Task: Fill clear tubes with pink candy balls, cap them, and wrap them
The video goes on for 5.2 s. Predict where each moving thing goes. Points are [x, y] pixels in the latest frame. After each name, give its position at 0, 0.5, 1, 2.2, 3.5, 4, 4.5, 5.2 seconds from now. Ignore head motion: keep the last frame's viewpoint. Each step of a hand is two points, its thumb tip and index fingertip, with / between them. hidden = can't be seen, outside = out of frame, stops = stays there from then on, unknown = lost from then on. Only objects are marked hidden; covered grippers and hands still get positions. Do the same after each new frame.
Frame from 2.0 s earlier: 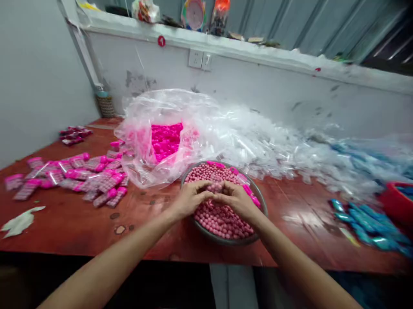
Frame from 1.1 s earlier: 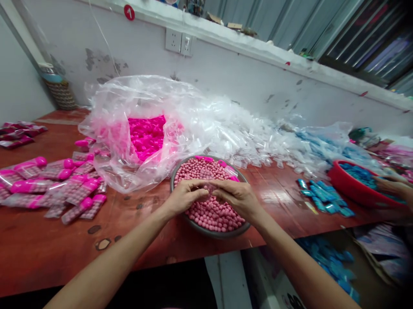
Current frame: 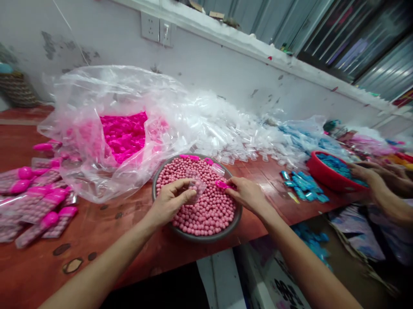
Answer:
clear plastic candy tube: [197, 188] [187, 191] [191, 198] [187, 200] [144, 217] [12, 214] [8, 234] outside
bright pink tube cap: [221, 185] [217, 191] [201, 200] [196, 197] [157, 209] [27, 198] [27, 217] [29, 255]
clear plastic candy tube: hidden hidden hidden hidden [178, 180] [188, 185] [164, 201] [192, 187]
left hand: [197, 191]/[198, 184] [186, 193]/[190, 185] [194, 194]/[199, 189] [194, 199]/[202, 194] [151, 216]/[160, 200] [34, 201]/[26, 195] outside [167, 206]/[174, 196]
right hand: [225, 186]/[228, 186] [218, 191]/[217, 189] [204, 196]/[202, 189] [205, 203]/[190, 193] [181, 205]/[175, 196] [196, 189]/[195, 183] outside/[150, 298] [201, 189]/[200, 185]

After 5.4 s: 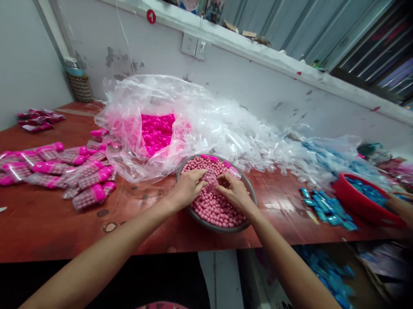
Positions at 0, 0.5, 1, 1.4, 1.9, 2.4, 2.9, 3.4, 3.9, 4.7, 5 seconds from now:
clear plastic candy tube: [211, 180] [215, 182] [219, 180] [216, 191] [213, 175] [206, 173] [202, 183] [202, 178] [197, 185] [180, 194] [107, 210]
bright pink tube cap: hidden [227, 163] [227, 163] [227, 163] [226, 162] [226, 158] [209, 180] [211, 172] [205, 181] [189, 190] [127, 202]
left hand: [206, 182]/[211, 172] [211, 186]/[216, 185] [217, 181]/[222, 180] [214, 191]/[217, 197] [212, 177]/[215, 172] [205, 175]/[209, 174] [206, 182]/[212, 181] [204, 174]/[209, 169] [202, 184]/[209, 176] [187, 191]/[194, 181] [122, 206]/[129, 197]
right hand: [218, 185]/[217, 181] [221, 183]/[218, 178] [227, 180]/[222, 174] [221, 200]/[216, 194] [230, 164]/[229, 161] [225, 161]/[223, 158] [215, 184]/[208, 179] [223, 178]/[217, 168] [209, 174]/[205, 173] [190, 182]/[191, 181] [178, 231]/[168, 208]

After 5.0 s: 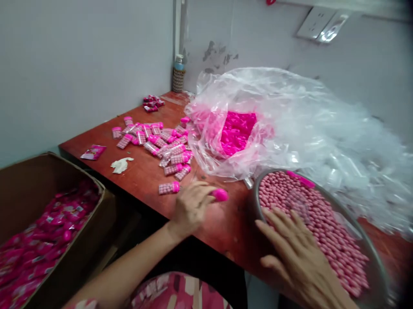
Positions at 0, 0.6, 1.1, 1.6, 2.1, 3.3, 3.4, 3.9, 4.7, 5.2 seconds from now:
clear plastic candy tube: [166, 189] [153, 181] [151, 176] stops
clear plastic candy tube: [209, 197] [175, 173] [169, 170] stops
bright pink tube cap: [220, 196] [182, 173] [180, 172] stops
clear plastic candy tube: [297, 204] [297, 204] [302, 199] [324, 210] [310, 204] [318, 209] [320, 214] [318, 224] [303, 229] [306, 224]
bright pink tube cap: [301, 179] [301, 179] [301, 179] [301, 179] [301, 179] [355, 220] [362, 224] [343, 227] [321, 231] [324, 226]
left hand: [214, 197]/[219, 190] [178, 173]/[181, 167] [213, 173]/[217, 166] [333, 218]/[338, 211] [314, 205]/[318, 199] [329, 212]/[326, 209] [327, 217]/[330, 215] [333, 229]/[343, 227] [320, 232]/[314, 242] [320, 225]/[326, 234]
right hand: [260, 250]/[256, 220] [278, 235]/[264, 212] [312, 210]/[308, 194] [341, 218]/[335, 210] [338, 219]/[333, 216] [354, 226]/[365, 226] [360, 224]/[374, 227] [340, 235]/[349, 234] [329, 237]/[336, 247] [324, 234]/[315, 218]

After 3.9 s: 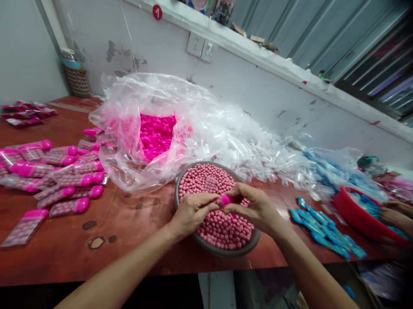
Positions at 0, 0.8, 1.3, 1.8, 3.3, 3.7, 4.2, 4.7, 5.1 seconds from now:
clear plastic candy tube: [216, 204] [212, 212] [209, 207] [206, 209] [39, 225] stops
bright pink tube cap: [224, 201] [219, 208] [216, 205] [220, 205] [41, 239] stops
clear plastic candy tube: [210, 184] [210, 184] [210, 184] [210, 184] [216, 184] [219, 200] [216, 198] [151, 188] [127, 181]
left hand: [220, 205]/[226, 200] [217, 211]/[216, 221] [213, 206]/[219, 210] [207, 207]/[214, 204] [214, 190]/[216, 176] [222, 202]/[221, 206] [217, 198]/[222, 200] [147, 186]/[151, 183] [121, 178]/[128, 173]
right hand: [224, 208]/[230, 204] [222, 211]/[226, 217] [216, 212]/[209, 201] [236, 210]/[229, 200] [221, 190]/[220, 181] [224, 208]/[225, 197] [226, 208]/[227, 212] [167, 139]/[165, 138] [158, 134]/[156, 134]

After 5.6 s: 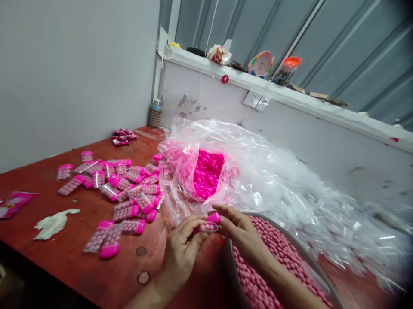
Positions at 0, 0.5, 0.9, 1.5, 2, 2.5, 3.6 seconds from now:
clear plastic candy tube: [206, 227] [226, 262] [209, 256] [199, 268] [193, 256] [206, 267] hidden
bright pink tube cap: [214, 218] [233, 249] [230, 251] [210, 269] [206, 249] [222, 261] hidden
left hand: [206, 232]/[210, 224] [220, 273]/[231, 258] [204, 255]/[211, 243] [202, 264]/[211, 256] [192, 249]/[197, 238] [204, 263]/[208, 249] unknown
right hand: [217, 216]/[213, 206] [236, 250]/[229, 233] [236, 254]/[233, 236] [213, 269]/[203, 256] [225, 274]/[217, 248] [240, 279]/[233, 256] [311, 271]/[305, 255]

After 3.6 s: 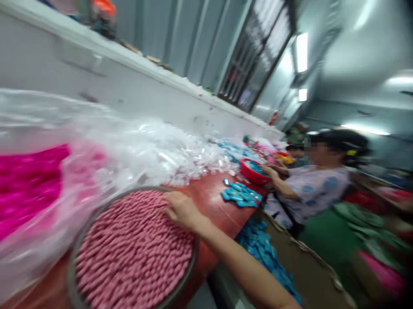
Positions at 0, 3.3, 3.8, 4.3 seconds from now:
clear plastic candy tube: hidden [175, 219] [176, 228] [163, 222]
right hand: [161, 210]/[157, 202] [176, 212]/[167, 210] [180, 221]/[165, 225] [164, 226]/[163, 231]

